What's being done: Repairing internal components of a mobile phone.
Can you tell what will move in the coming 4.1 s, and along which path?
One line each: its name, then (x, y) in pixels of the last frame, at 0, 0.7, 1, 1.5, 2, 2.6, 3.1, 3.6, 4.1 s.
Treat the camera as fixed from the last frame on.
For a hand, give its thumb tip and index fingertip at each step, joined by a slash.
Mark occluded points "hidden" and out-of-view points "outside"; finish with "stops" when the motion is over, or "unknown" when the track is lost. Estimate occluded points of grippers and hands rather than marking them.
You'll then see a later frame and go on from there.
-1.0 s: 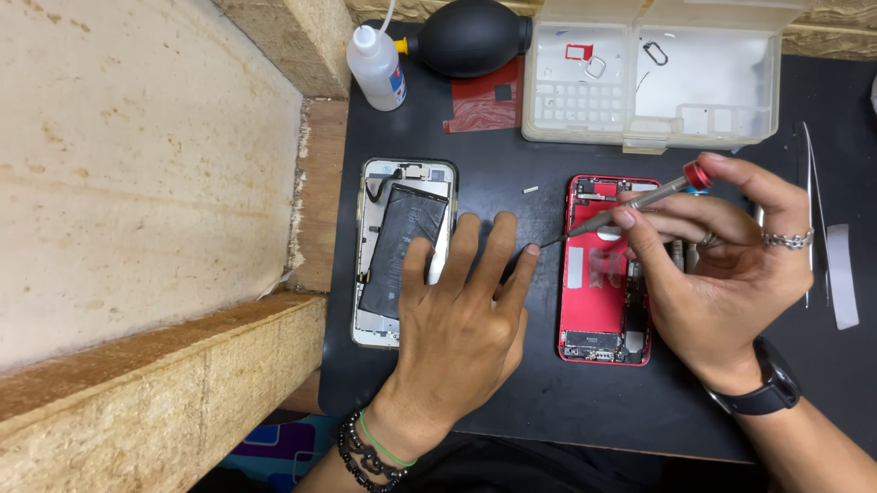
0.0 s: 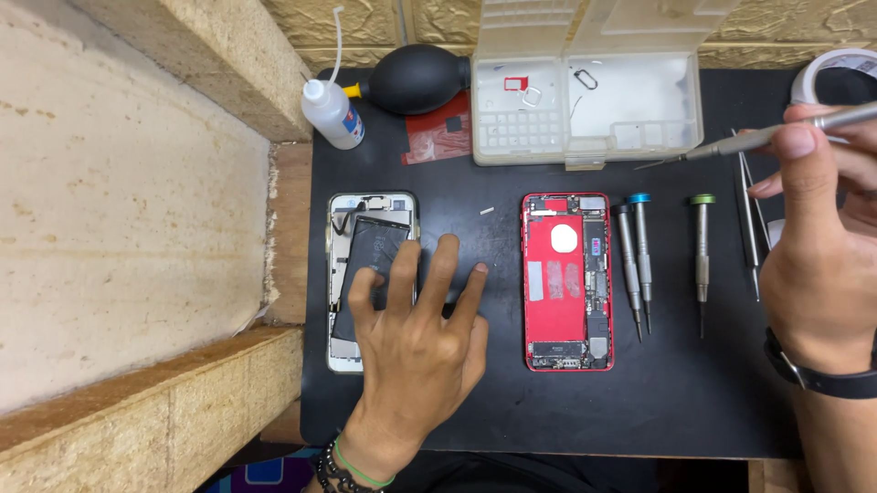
red-capped precision screwdriver: (767, 136) (804, 123) (793, 122) (755, 126) (657, 40) (697, 173) (666, 218) (593, 247) (581, 246)
left hand: (465, 306)/(481, 270) (465, 309)/(465, 279) (467, 294)/(453, 293) (442, 246)/(442, 245) (406, 207)/(414, 239) (448, 260)/(456, 282) (452, 261)/(460, 278) (435, 256)/(442, 284) (440, 254)/(444, 289)
right hand: (808, 126)/(778, 147) (848, 112)/(793, 168) (835, 114)/(785, 159) (780, 121)/(757, 142) (653, 27)/outside (687, 164)/(700, 179) (667, 203)/(758, 199) (589, 243)/(662, 224) (578, 239)/(645, 225)

